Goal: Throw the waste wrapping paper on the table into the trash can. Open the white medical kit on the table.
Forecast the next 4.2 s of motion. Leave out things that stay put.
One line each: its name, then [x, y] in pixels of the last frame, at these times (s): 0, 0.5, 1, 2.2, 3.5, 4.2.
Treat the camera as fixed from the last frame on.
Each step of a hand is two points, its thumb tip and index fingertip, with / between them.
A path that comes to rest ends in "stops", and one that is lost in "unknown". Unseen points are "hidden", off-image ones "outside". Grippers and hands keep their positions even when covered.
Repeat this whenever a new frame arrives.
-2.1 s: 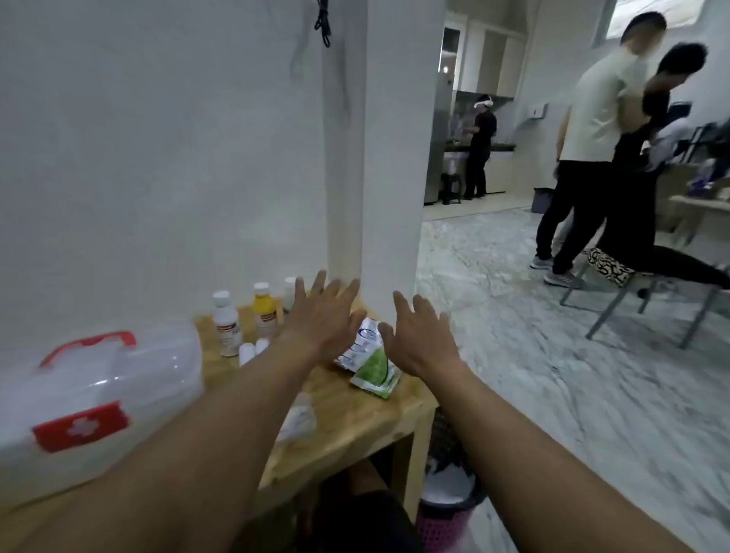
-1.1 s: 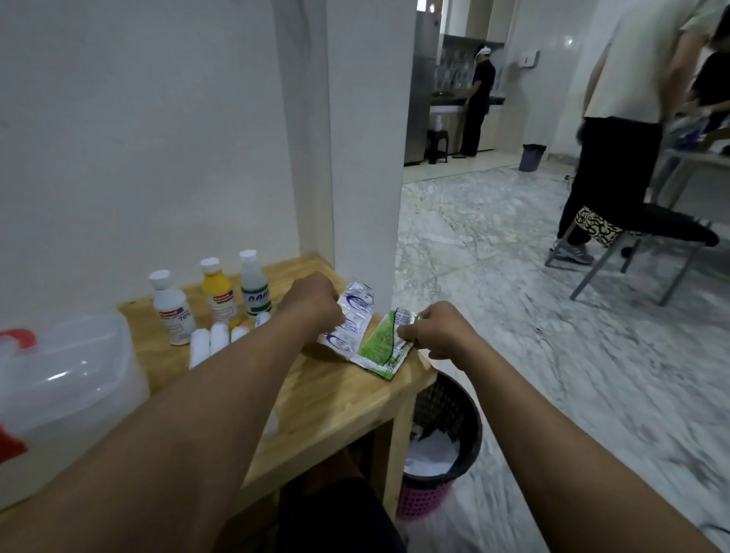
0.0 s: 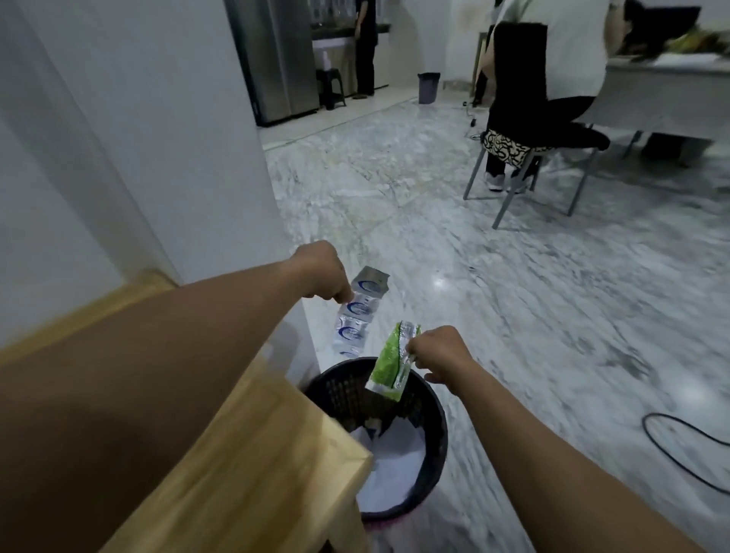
silver and blue wrapper: [359, 311] [362, 355] hidden hidden hidden hidden
green wrapper: [392, 360] [396, 404] hidden hidden hidden hidden
left hand: [351, 298]/[339, 293] [361, 342]/[350, 335] [363, 338]/[352, 333] outside unknown
right hand: [414, 353]/[420, 349] [413, 400]/[421, 400] [413, 394]/[420, 396] outside unknown

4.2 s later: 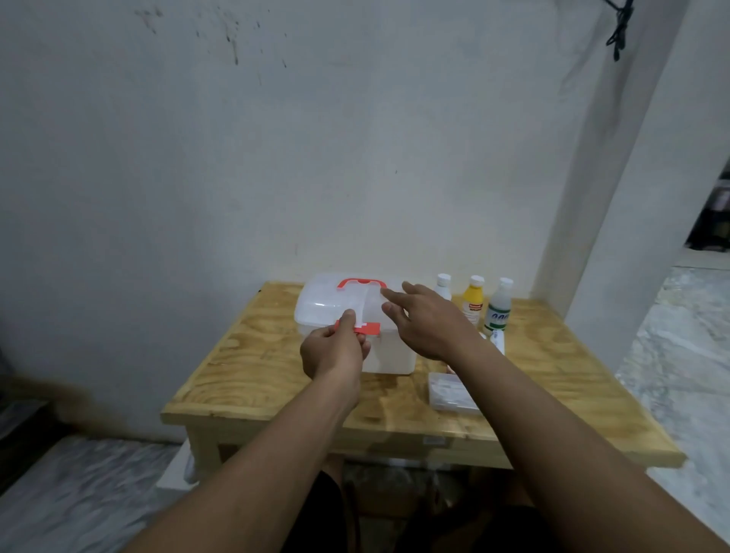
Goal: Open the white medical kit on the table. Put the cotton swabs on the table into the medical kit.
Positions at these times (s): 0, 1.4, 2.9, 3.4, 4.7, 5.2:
white medical kit with red latch: [356, 323] [358, 329] [352, 339] stops
left hand: [346, 313]/[352, 329] [332, 320]/[290, 282] [315, 297]/[305, 273] [310, 293]/[303, 285] [326, 280]/[313, 271] [376, 320]/[358, 299]
right hand: [387, 301]/[385, 285] [379, 278]/[388, 273] [399, 297]/[414, 275] [399, 299]/[401, 306] [401, 298]/[411, 294] [461, 373]/[453, 354]

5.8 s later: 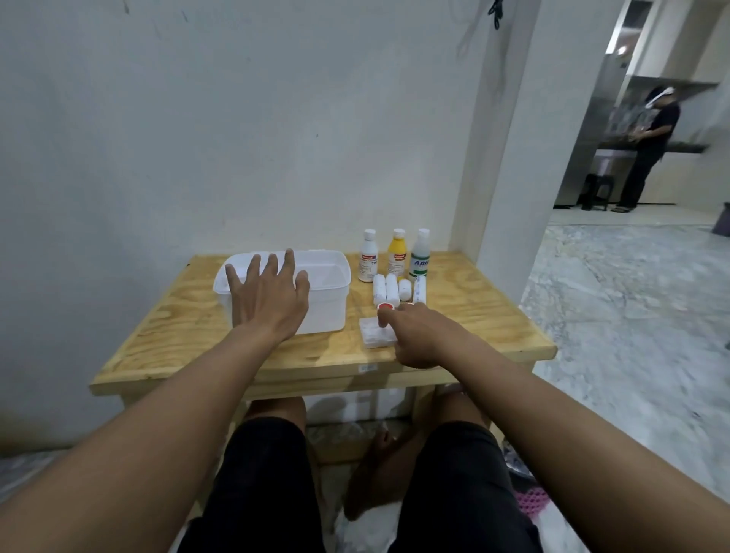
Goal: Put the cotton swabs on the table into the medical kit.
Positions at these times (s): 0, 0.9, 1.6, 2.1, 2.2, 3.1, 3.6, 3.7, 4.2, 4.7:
clear box of cotton swabs: [386, 332] [394, 289] [329, 265] [318, 289] hidden hidden hidden hidden hidden hidden
left hand: [299, 271]/[284, 250] [294, 265]/[281, 250] [267, 252]/[253, 242] [265, 263]/[254, 241] [264, 265]/[256, 242] [264, 265]/[256, 243] [264, 266]/[256, 245] [266, 264]/[258, 245] [307, 243]/[295, 233] [404, 289]/[393, 278]
right hand: [400, 345]/[383, 322] [392, 293]/[400, 265] [302, 263]/[330, 254] [293, 291]/[311, 278] [295, 295]/[315, 288] [293, 298]/[308, 292] [306, 284]/[310, 284] [310, 272]/[313, 280] [365, 232]/[352, 236] [435, 279]/[420, 268]

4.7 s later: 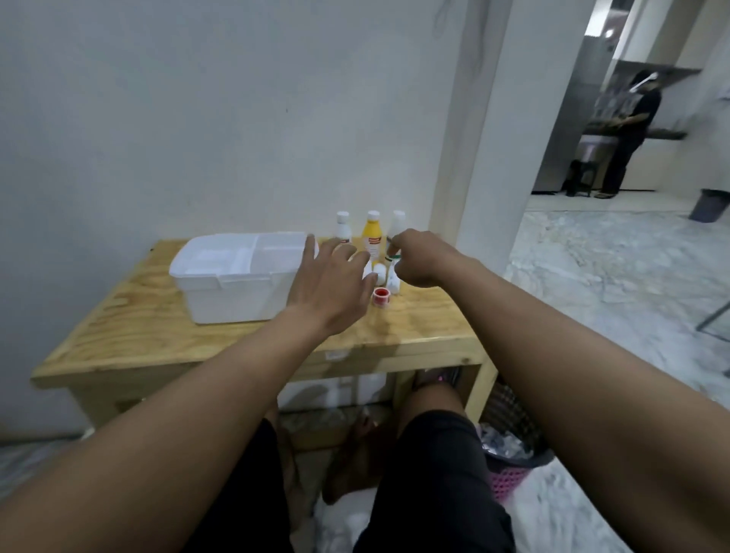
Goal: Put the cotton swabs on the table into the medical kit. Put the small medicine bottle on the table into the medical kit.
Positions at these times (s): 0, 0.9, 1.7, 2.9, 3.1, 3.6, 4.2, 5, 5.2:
small red and white roll: [358, 296] [364, 298] [370, 288] [200, 244] [193, 259] [197, 267] [191, 269] stops
small red and white roll: [381, 296] [381, 297] [398, 285] [247, 229] [234, 239] [217, 255] [214, 265] stops
left hand: [371, 273]/[361, 262] [369, 298]/[358, 292] [378, 290]/[366, 273] [208, 240]/[197, 237] [199, 254]/[187, 248] [185, 262]/[186, 268] [171, 263]/[180, 257] [309, 216]/[305, 201] [362, 231]/[362, 217]
right hand: [405, 262]/[391, 251] [379, 298]/[382, 292] [393, 287]/[396, 279] [237, 232]/[244, 231] [224, 241]/[232, 241] [209, 258]/[216, 253] [211, 260]/[219, 265] [345, 231]/[338, 227] [390, 243]/[379, 243]

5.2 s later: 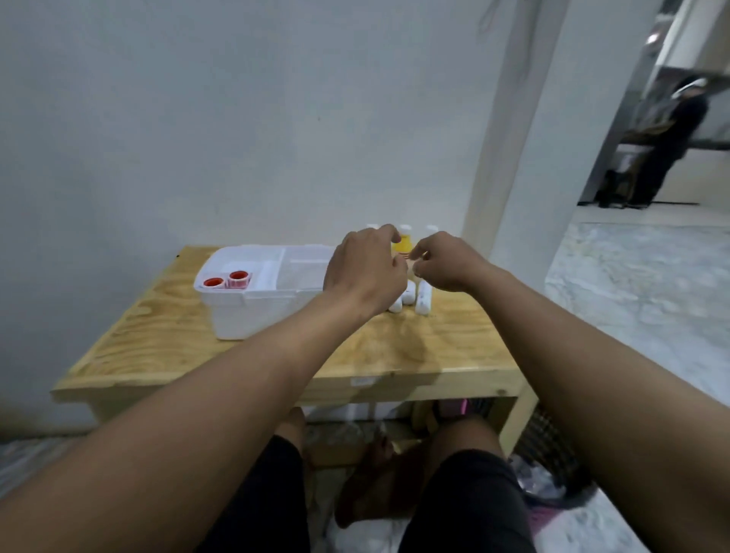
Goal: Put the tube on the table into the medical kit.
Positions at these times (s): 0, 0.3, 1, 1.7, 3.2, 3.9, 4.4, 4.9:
short white roll: [408, 293] hidden hidden hidden [236, 239] hidden hidden hidden
white tube with blue print: [423, 296] [423, 296] [440, 298] [461, 300] [272, 262] [261, 268] stops
left hand: [396, 251]/[395, 235] [410, 272]/[410, 264] [410, 282]/[412, 276] [427, 288]/[424, 279] [245, 238]/[226, 238] [240, 258]/[228, 250] [244, 250]/[235, 246] [342, 234]/[343, 232]
right hand: [424, 263]/[410, 261] [442, 280]/[429, 268] [440, 287]/[430, 290] [457, 301]/[461, 293] [263, 257]/[277, 257] [258, 266]/[275, 264] [277, 246]/[291, 252] [386, 252]/[387, 255]

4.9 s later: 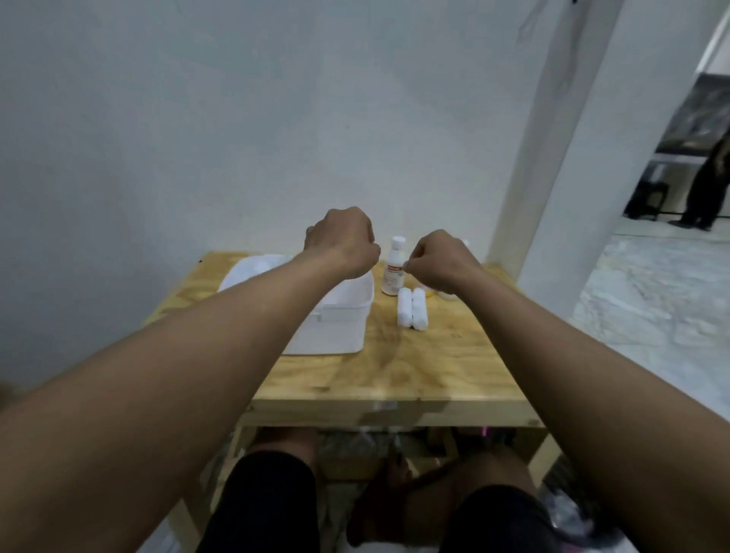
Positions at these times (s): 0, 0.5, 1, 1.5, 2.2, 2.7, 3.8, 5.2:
white wrapped tube: [405, 308] [405, 308] [405, 313] [407, 312] [404, 235] [333, 221] [321, 281] [320, 295]
white wrapped tube: [420, 309] [420, 309] [426, 310] [443, 312] [444, 255] [364, 237] [345, 283] [346, 290]
left hand: [370, 247]/[370, 244] [407, 283]/[408, 274] [411, 290]/[413, 292] [410, 311]/[414, 296] [410, 243]/[401, 240] [340, 228]/[333, 214] [332, 277]/[324, 260] [336, 288]/[330, 286]
right hand: [413, 266]/[414, 269] [431, 295]/[427, 285] [434, 298]/[424, 300] [439, 310]/[448, 308] [444, 260]/[443, 262] [373, 237]/[365, 221] [350, 286]/[338, 272] [352, 286]/[342, 292]

